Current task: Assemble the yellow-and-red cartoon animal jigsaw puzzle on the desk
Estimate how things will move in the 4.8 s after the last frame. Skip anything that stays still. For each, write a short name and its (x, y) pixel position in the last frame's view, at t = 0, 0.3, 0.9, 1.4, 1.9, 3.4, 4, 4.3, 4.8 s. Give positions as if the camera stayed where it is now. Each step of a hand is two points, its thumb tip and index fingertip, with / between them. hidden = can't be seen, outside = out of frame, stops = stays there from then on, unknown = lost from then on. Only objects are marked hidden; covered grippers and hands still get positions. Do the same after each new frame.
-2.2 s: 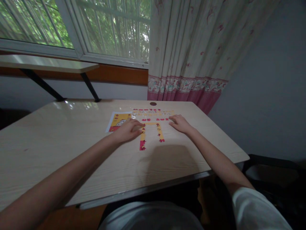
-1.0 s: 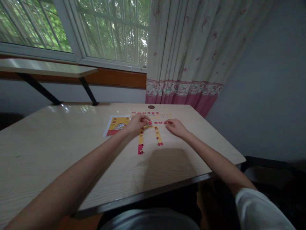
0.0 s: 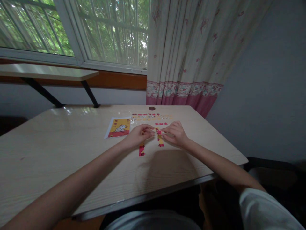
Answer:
red jigsaw piece: (159, 132) (165, 134) (163, 147) stops
left hand: (152, 134)/(154, 131) (139, 137)/(140, 133) (139, 140)/(141, 138) (140, 140)/(141, 138) (141, 145)/(143, 135) (143, 146)/(143, 135) (142, 146)/(144, 135) (142, 145)/(143, 135) (141, 143)/(142, 135)
right hand: (162, 135)/(160, 132) (168, 136)/(167, 133) (164, 150)/(164, 147) (164, 150)/(163, 148) (162, 147)/(162, 145) (162, 146)/(159, 136) (162, 146)/(158, 136) (168, 134)/(165, 127) (169, 126)/(166, 123)

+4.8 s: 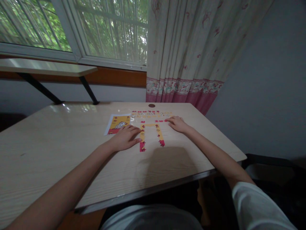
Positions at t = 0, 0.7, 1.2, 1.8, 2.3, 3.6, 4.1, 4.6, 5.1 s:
red jigsaw piece: (143, 121) (143, 121) (141, 121) (148, 122) (153, 131) (159, 129) (163, 146) stops
left hand: (141, 139)/(142, 132) (144, 121)/(143, 121) (140, 123)/(141, 123) (148, 122)/(147, 124) (154, 132)/(153, 131) (139, 134)/(142, 132) (153, 148)/(158, 147) (156, 153)/(162, 149) (157, 153)/(162, 150)
right hand: (169, 124)/(166, 120) (170, 125)/(167, 120) (169, 126)/(165, 121) (160, 129)/(157, 124) (156, 134)/(155, 132) (161, 130)/(161, 128) (165, 148)/(165, 145) (166, 148)/(165, 145) (166, 149)/(166, 149)

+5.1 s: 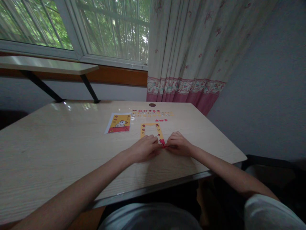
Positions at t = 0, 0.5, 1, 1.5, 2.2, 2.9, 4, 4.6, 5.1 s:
red jigsaw piece: (166, 120) (166, 120) (166, 120) (166, 120) (166, 119) (167, 122) (152, 130) (153, 129) (156, 144)
left hand: (157, 152)/(162, 149) (144, 134)/(146, 130) (141, 138)/(142, 128) (141, 138)/(142, 128) (141, 138)/(141, 128) (142, 135)/(143, 129) (150, 132)/(150, 134) (151, 133)/(151, 129) (153, 146)/(155, 144)
right hand: (166, 148)/(166, 148) (163, 134)/(160, 131) (158, 143)/(154, 127) (158, 139)/(155, 127) (166, 121)/(164, 118) (166, 124)/(166, 123) (154, 133)/(154, 129) (154, 132)/(154, 129) (162, 138)/(163, 136)

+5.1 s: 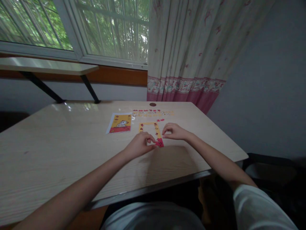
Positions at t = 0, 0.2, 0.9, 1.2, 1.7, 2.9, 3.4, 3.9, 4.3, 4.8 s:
red jigsaw piece: (162, 119) (162, 119) (162, 119) (162, 119) (162, 119) (167, 127) (153, 134) (153, 135) (150, 143) (152, 146)
left hand: (155, 146)/(156, 143) (154, 148)/(155, 145) (155, 147)/(156, 145) (156, 146)/(158, 145) (155, 147)/(158, 146) (143, 130)/(146, 131) (151, 137)/(153, 134) (151, 137)/(151, 134) (149, 144)/(148, 143) (150, 148)/(149, 147)
right hand: (163, 137)/(164, 136) (162, 141)/(162, 137) (161, 141)/(162, 138) (161, 141)/(162, 138) (161, 141)/(161, 138) (169, 127)/(168, 127) (154, 135)/(154, 133) (156, 133)/(155, 132) (160, 141)/(159, 137) (159, 142)/(156, 144)

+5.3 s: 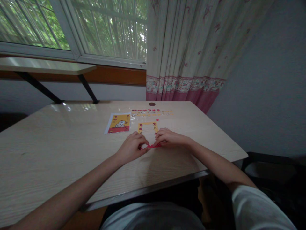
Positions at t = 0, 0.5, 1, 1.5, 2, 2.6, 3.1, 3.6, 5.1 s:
red jigsaw piece: (157, 120) (157, 120) (158, 121) (163, 124) (164, 128) (149, 136) (149, 134) (155, 131) (145, 147)
left hand: (149, 148)/(150, 146) (150, 148)/(149, 148) (137, 143)/(139, 137) (139, 144)/(139, 138) (138, 138)/(140, 135) (148, 137)/(148, 139) (147, 134)/(147, 137) (137, 140)/(138, 131) (139, 147)/(140, 134)
right hand: (160, 144)/(154, 147) (157, 145)/(153, 147) (161, 125)/(159, 121) (164, 125)/(163, 124) (164, 129)/(165, 128) (149, 137)/(149, 136) (148, 138)/(148, 131) (155, 134)/(155, 128) (145, 150)/(146, 143)

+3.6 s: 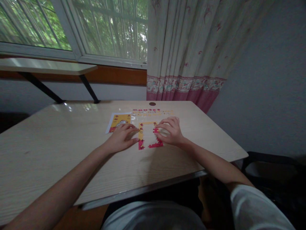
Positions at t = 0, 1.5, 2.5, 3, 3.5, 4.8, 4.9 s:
red jigsaw piece: (156, 130) (146, 146) (146, 147) (146, 147) (148, 145) stops
left hand: (138, 139)/(139, 131) (140, 147)/(140, 134) (140, 157)/(146, 150) (143, 156)/(147, 151) (136, 140)/(141, 133) (147, 134)/(146, 124) (147, 131)/(146, 123)
right hand: (155, 134)/(155, 128) (145, 149)/(146, 143) (156, 149)/(153, 149) (155, 150)/(150, 148) (159, 135)/(155, 127) (159, 133)/(157, 122) (157, 132)/(155, 122)

